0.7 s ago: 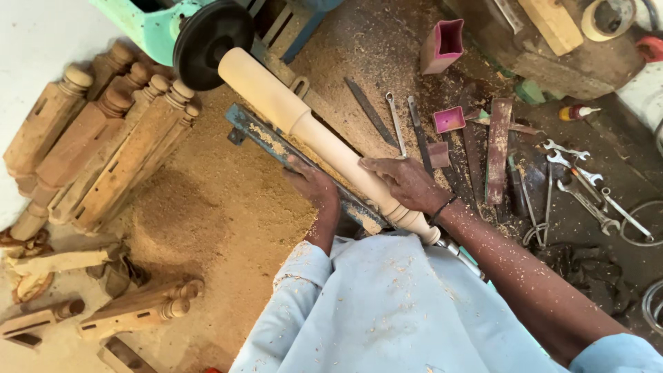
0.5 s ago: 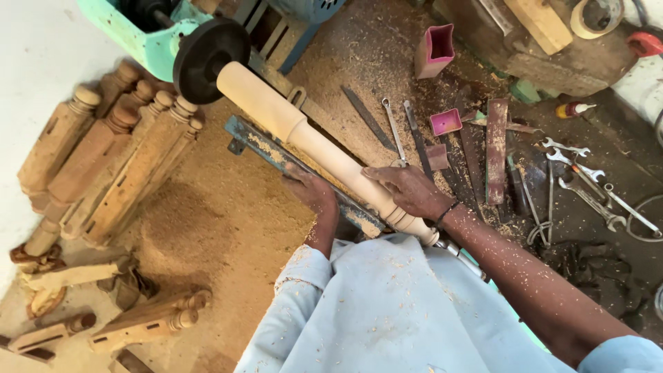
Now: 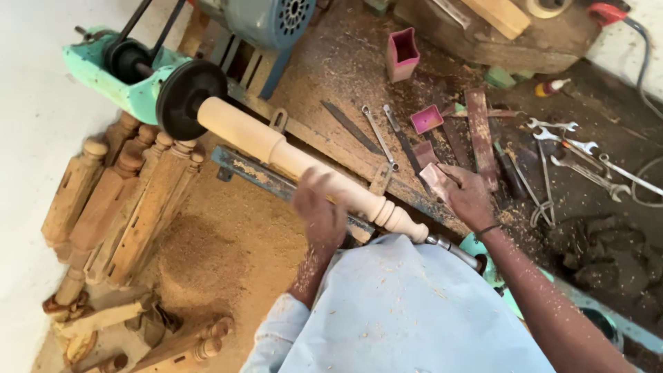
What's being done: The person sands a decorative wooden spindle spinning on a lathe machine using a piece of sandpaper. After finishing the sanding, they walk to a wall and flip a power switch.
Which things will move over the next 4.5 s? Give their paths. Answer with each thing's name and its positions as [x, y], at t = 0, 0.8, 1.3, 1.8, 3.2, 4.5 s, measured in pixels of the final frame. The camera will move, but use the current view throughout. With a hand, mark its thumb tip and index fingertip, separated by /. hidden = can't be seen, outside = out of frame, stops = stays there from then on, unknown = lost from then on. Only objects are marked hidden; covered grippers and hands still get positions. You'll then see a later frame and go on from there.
folded piece of sandpaper: [436, 181] [479, 199] [478, 234] [460, 231] outside outside
left hand: [336, 191]/[326, 178] [364, 175]/[355, 177] [353, 170]/[344, 166] [348, 164]/[336, 165] [542, 162]/[533, 143] outside
right hand: [438, 177]/[437, 165] [489, 196]/[490, 182] [492, 244]/[493, 227] [473, 238]/[469, 224] outside outside

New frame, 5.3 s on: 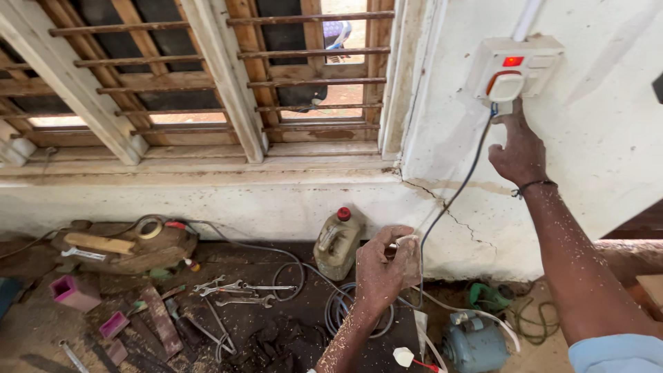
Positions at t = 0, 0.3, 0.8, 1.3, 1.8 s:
folded piece of sandpaper: [408, 259] [406, 263] [406, 282] [311, 307] [168, 343]
left hand: [409, 242]/[410, 231] [404, 247]/[405, 235] [404, 264]/[404, 254] [296, 290]/[297, 284] [123, 335]/[119, 336]
right hand: [498, 149]/[497, 125] [504, 140]/[530, 83] [489, 137]/[500, 116] [305, 299]/[305, 297] [154, 337]/[169, 320]

